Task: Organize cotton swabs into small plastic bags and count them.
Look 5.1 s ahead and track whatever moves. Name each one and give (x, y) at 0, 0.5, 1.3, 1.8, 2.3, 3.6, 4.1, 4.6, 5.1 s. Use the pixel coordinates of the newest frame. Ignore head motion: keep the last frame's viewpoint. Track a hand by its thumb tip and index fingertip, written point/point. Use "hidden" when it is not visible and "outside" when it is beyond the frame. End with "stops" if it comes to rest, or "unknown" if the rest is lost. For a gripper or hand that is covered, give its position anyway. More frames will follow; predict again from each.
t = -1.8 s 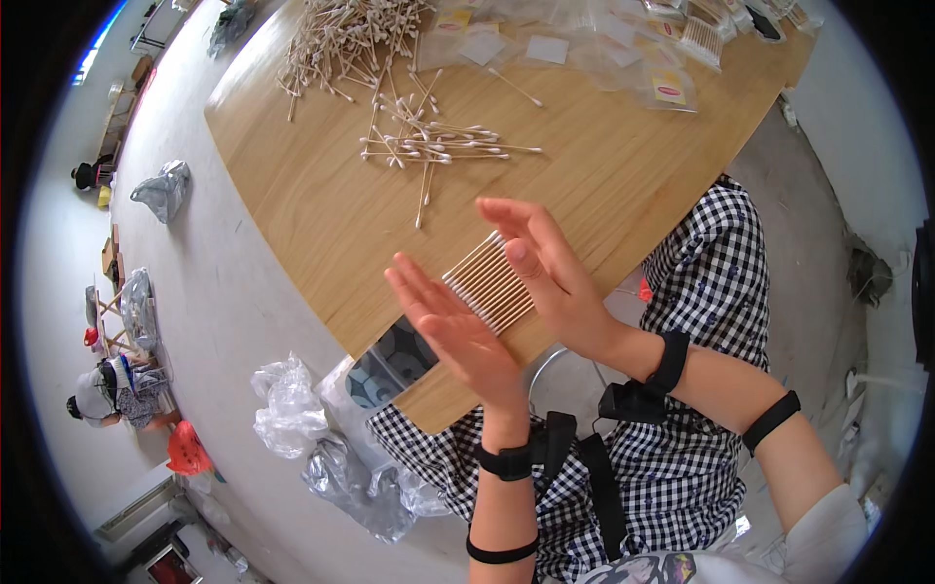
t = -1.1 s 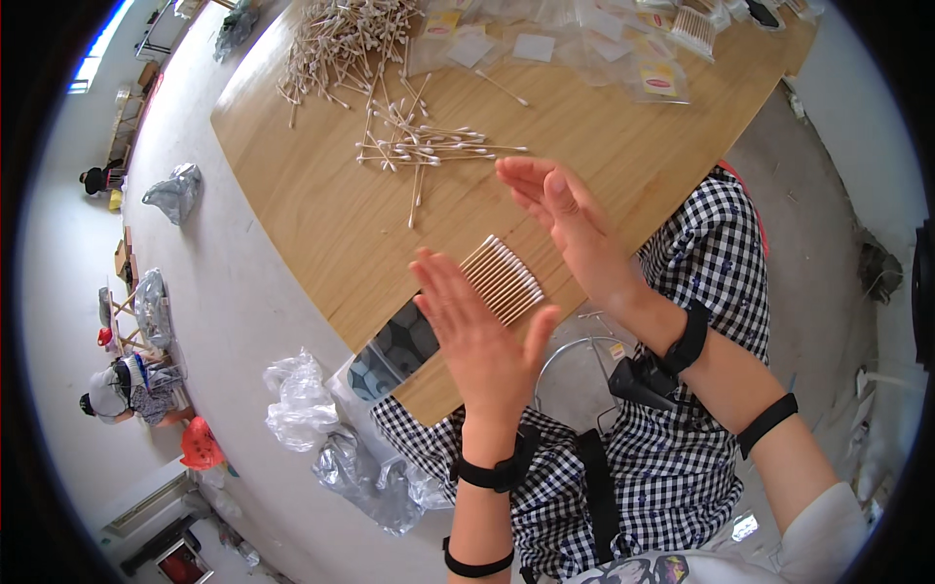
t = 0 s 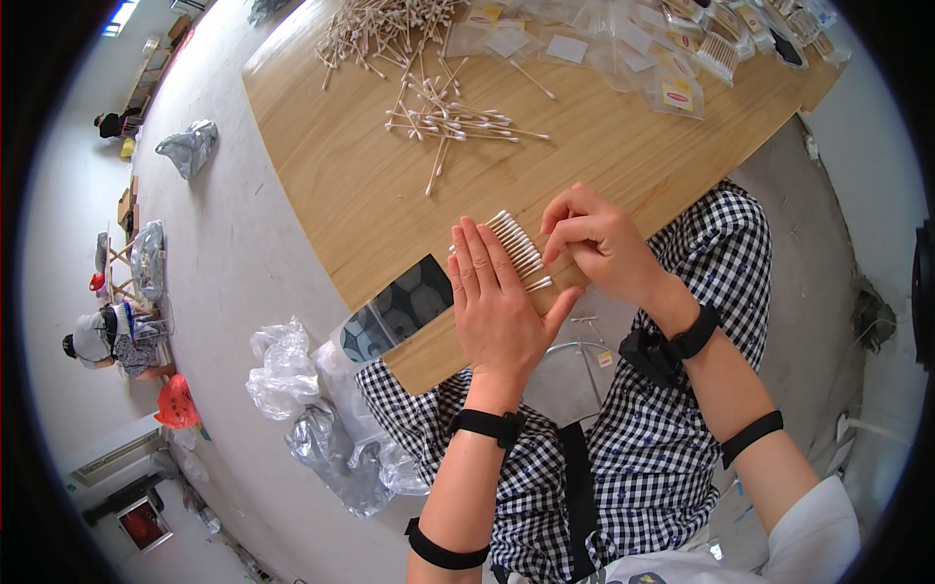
row of cotton swabs: (516, 253) (516, 251) (521, 260) (527, 268) (527, 267) (503, 280) (488, 290) (426, 305) (423, 312)
right hand: (566, 254)/(558, 263) (565, 239)/(553, 251) (557, 231)/(548, 242) (556, 228)/(543, 233) (548, 227)/(539, 229) (568, 211)/(542, 195) (512, 236)/(505, 180) (430, 262)/(398, 216) (424, 274)/(392, 232)

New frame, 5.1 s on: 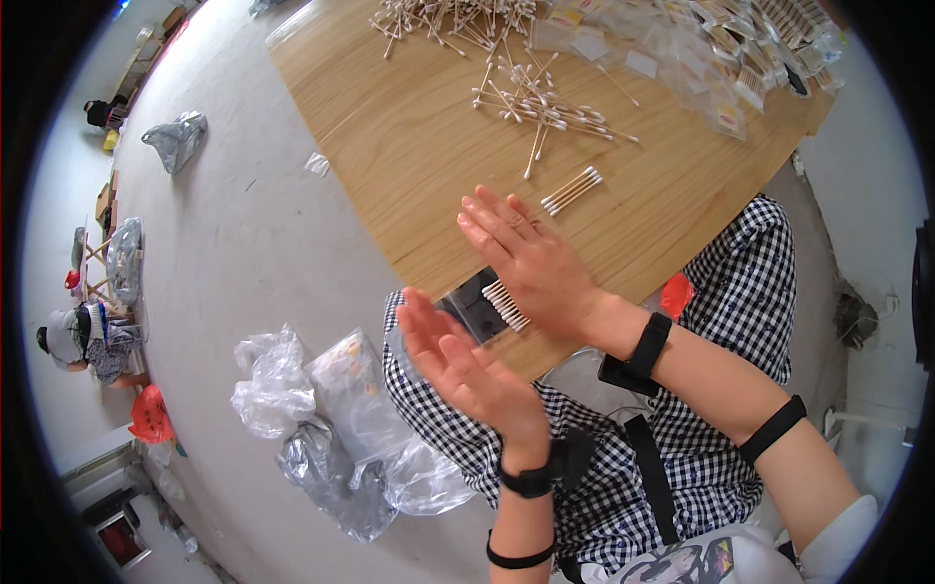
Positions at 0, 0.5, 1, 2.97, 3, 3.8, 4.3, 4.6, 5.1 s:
row of cotton swabs: (507, 304) (481, 306) (483, 306) (427, 325) (428, 321) (459, 319) stops
small clear plastic bag: (720, 114) (720, 114) (720, 114) (714, 109) (717, 104) (691, 142) (675, 135) (692, 123) (667, 265)
yellow and white label card: (728, 120) (728, 120) (728, 120) (722, 117) (724, 113) (701, 155) (686, 142) (694, 124) (672, 266)
empty clear zip bag: hidden hidden hidden hidden hidden hidden hidden (685, 128) (747, 159)
left hand: (440, 344)/(407, 304) (465, 355)/(431, 301) (479, 350)/(446, 299) (547, 346)/(455, 299) (548, 344)/(456, 297) (605, 356)/(576, 294) (609, 403)/(576, 359) (587, 412)/(539, 373) (592, 428)/(562, 393)
right hand: (498, 265)/(469, 217) (471, 260)/(437, 219) (471, 262)/(442, 223) (704, 168)/(711, 129) (707, 162)/(715, 124) (688, 173)/(696, 162) (685, 152)/(690, 140) (701, 137)/(699, 132) (694, 252)/(676, 247)

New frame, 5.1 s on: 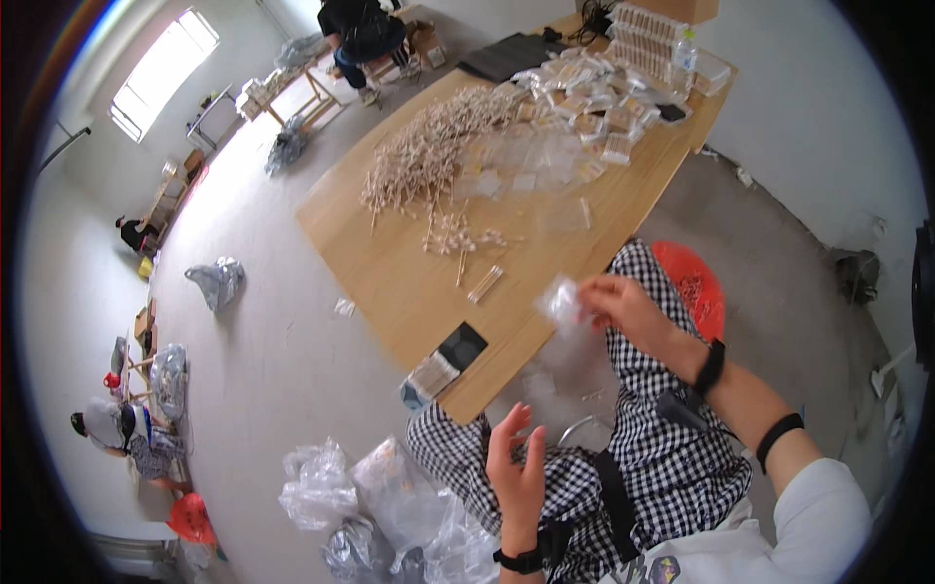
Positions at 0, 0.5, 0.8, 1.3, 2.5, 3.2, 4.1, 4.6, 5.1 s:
small clear plastic bag: (562, 304) (542, 408) (538, 406) (542, 440) (560, 431) (545, 403) (551, 181) hidden hidden
yellow and white label card: (564, 302) (544, 406) (536, 406) (549, 438) (584, 423) (605, 368) (547, 315) (502, 400) (459, 355)
left hand: (542, 432)/(512, 409) (539, 427)/(540, 425) (547, 429)/(550, 427) (571, 438)/(572, 436) (531, 444)/(525, 430) (507, 424)/(515, 418) (529, 398)/(531, 385) (510, 413)/(512, 402) (406, 384)/(386, 385)
right hand: (587, 290)/(576, 292) (569, 398)/(558, 386) (567, 434)/(552, 404) (575, 436)/(569, 433) (576, 443)/(565, 427) (622, 357)/(619, 359) (569, 316)/(564, 303) (528, 396)/(526, 377) (473, 347)/(479, 347)

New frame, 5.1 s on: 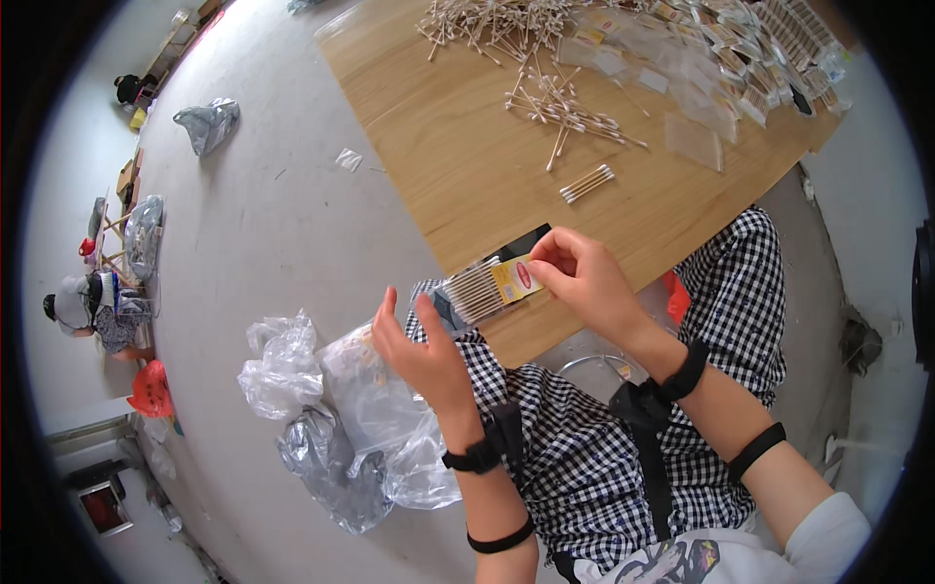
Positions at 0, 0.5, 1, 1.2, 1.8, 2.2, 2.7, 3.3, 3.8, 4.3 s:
row of cotton swabs: (475, 291) (481, 289) (475, 294) (477, 292) (482, 291) (493, 285) stops
small bundle of cotton swabs: (586, 182) (586, 182) (586, 182) (586, 182) (586, 182) (586, 182) (591, 210) hidden hidden hidden
loose bunch of cotton swabs: (561, 112) (561, 112) (561, 112) (561, 112) (561, 112) (561, 112) (575, 119) (588, 162) (571, 164) (559, 118)
yellow and white label card: (517, 277) (503, 275) (476, 288) (477, 288) (472, 296) (483, 289) stops
left hand: (426, 298)/(394, 292) (454, 271)/(446, 287) (450, 273)/(442, 287) (451, 273)/(444, 287) (434, 281)/(438, 291) (436, 284)/(396, 272) (554, 160)/(564, 114) (591, 207)/(597, 182) (563, 188)/(524, 171) (527, 145)/(521, 127)
right hand: (532, 268)/(538, 267) (512, 265)/(526, 257) (490, 279)/(500, 270) (492, 287)/(500, 274) (518, 243)/(487, 227) (574, 207)/(565, 163) (601, 217)/(601, 215) (619, 207)/(616, 191) (612, 204)/(611, 199) (619, 207)/(617, 205)

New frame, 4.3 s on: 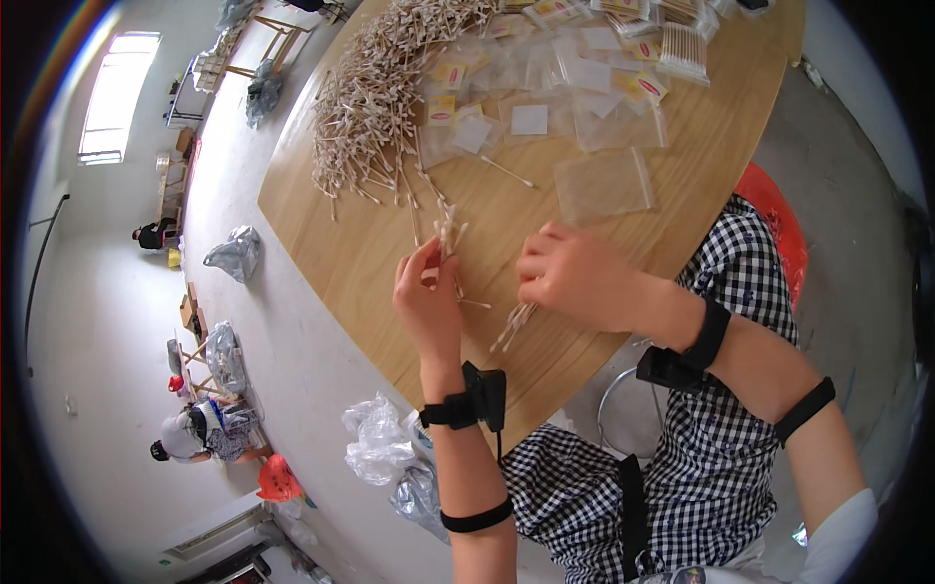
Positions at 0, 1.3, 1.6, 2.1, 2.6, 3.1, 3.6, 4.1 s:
loose bunch of cotton swabs: (447, 241) (465, 258) stops
row of cotton swabs: (516, 323) (513, 328) (525, 290) (521, 329) (537, 332) (542, 346) stops
left hand: (446, 263)/(434, 247) (501, 364)/(498, 362) (496, 390)/(496, 389) (538, 351)/(489, 331) (593, 344)/(508, 327) (599, 357)/(509, 346) unknown
right hand: (550, 293)/(547, 292) (543, 297)/(544, 294) (555, 272)/(548, 269) (549, 302)/(520, 287) (570, 290)/(565, 286) (548, 301)/(535, 302) (530, 261)/(504, 238) (555, 270)/(534, 251)

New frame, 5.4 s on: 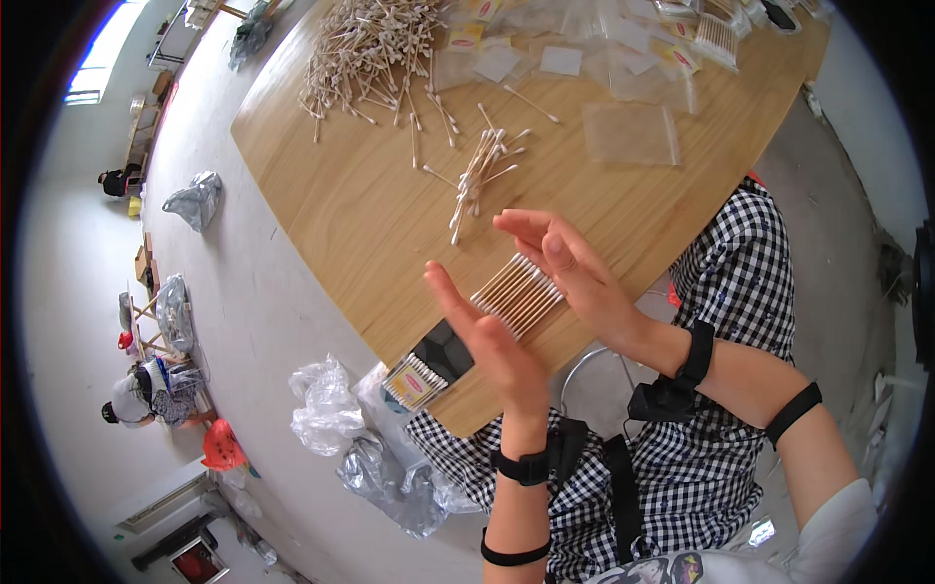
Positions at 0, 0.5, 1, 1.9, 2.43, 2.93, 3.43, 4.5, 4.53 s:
row of cotton swabs: (517, 296) (532, 289) (534, 288) (527, 289) (538, 288) stops
right hand: (556, 232)/(506, 220) (545, 275)/(550, 269) (551, 269)/(548, 259) (590, 266)/(587, 253) (582, 291)/(579, 290) (580, 287)/(575, 287) (576, 280)/(566, 279) (560, 280)/(554, 270) (560, 279)/(554, 269)

